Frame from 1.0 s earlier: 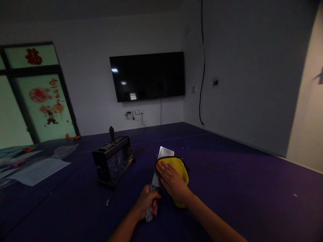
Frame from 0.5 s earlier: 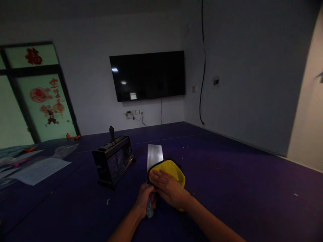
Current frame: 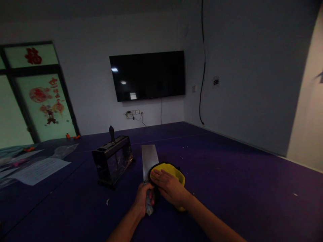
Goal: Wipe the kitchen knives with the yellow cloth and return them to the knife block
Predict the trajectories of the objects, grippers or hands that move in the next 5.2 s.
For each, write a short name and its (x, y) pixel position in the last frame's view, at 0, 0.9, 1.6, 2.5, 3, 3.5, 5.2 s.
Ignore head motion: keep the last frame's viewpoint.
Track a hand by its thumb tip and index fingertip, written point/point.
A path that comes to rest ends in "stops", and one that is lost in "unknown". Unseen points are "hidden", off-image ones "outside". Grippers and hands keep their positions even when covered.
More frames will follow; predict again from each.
steel cleaver with pale handle: (149, 169) (145, 169) (145, 164) (153, 164) (157, 164) (165, 167) (167, 175)
yellow cloth with dark backing: (172, 178) hidden (170, 181) (170, 181) (172, 181) (184, 187) (184, 187)
left hand: (153, 186)/(152, 192) (151, 182)/(149, 190) (151, 182)/(148, 184) (152, 183)/(150, 181) (153, 185)/(151, 181) (150, 188)/(152, 181) (173, 188)/(175, 175)

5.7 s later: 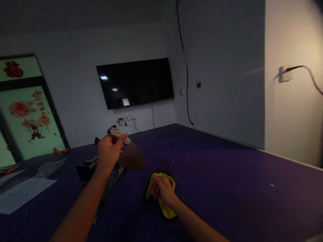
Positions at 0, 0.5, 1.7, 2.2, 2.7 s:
steel cleaver with pale handle: (128, 151) (94, 132) (100, 136) (108, 133) (108, 139)
left hand: (127, 134)/(123, 142) (95, 111)/(90, 117) (103, 117)/(98, 125) (113, 134)/(109, 138) (113, 140)/(109, 144)
right hand: (155, 175)/(149, 190) (145, 198)/(148, 203) stops

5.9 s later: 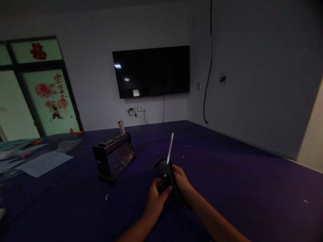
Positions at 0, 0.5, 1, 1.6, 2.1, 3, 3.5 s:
black-handled honing steel: (168, 161) (160, 165) stops
left hand: (170, 187)/(165, 184) (168, 185)/(165, 202) (169, 186)/(166, 203) (167, 185)/(166, 202) stops

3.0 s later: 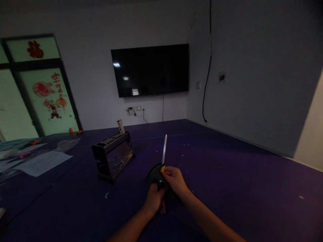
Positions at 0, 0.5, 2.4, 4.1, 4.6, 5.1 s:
yellow cloth with dark backing: (161, 176) (161, 176) (169, 175) (171, 173) (177, 171) hidden
black-handled honing steel: (163, 163) (161, 164) (167, 166) (169, 168) (172, 169) (173, 169)
left hand: (168, 185)/(167, 198) (168, 184)/(167, 198) (171, 187)/(169, 197) (173, 189)/(170, 195) (175, 190)/(171, 197) (175, 192)/(171, 198)
right hand: (158, 173)/(158, 175) (160, 172)/(159, 177) (168, 165)/(165, 164) (173, 160)/(171, 160) (177, 158)/(177, 157) unknown

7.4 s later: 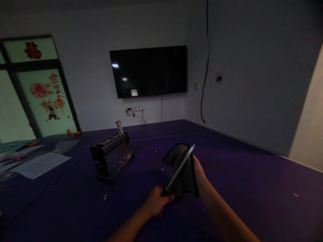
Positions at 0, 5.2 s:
black-handled honing steel: (177, 173) (166, 166)
left hand: (175, 197)/(170, 202) (168, 184)/(166, 196)

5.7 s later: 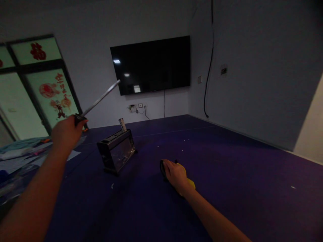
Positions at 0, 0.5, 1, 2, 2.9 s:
black-handled honing steel: (93, 106) (86, 120) (90, 122) (114, 121) (112, 122)
left hand: (87, 121)/(78, 124) (81, 120)/(79, 122) (80, 119)/(84, 120) (113, 114)/(115, 117) (114, 134)/(122, 129)
right hand: (165, 164)/(162, 163) (163, 167)/(160, 164) (162, 167)/(159, 164) (162, 169)/(157, 166) (161, 172)/(156, 170)

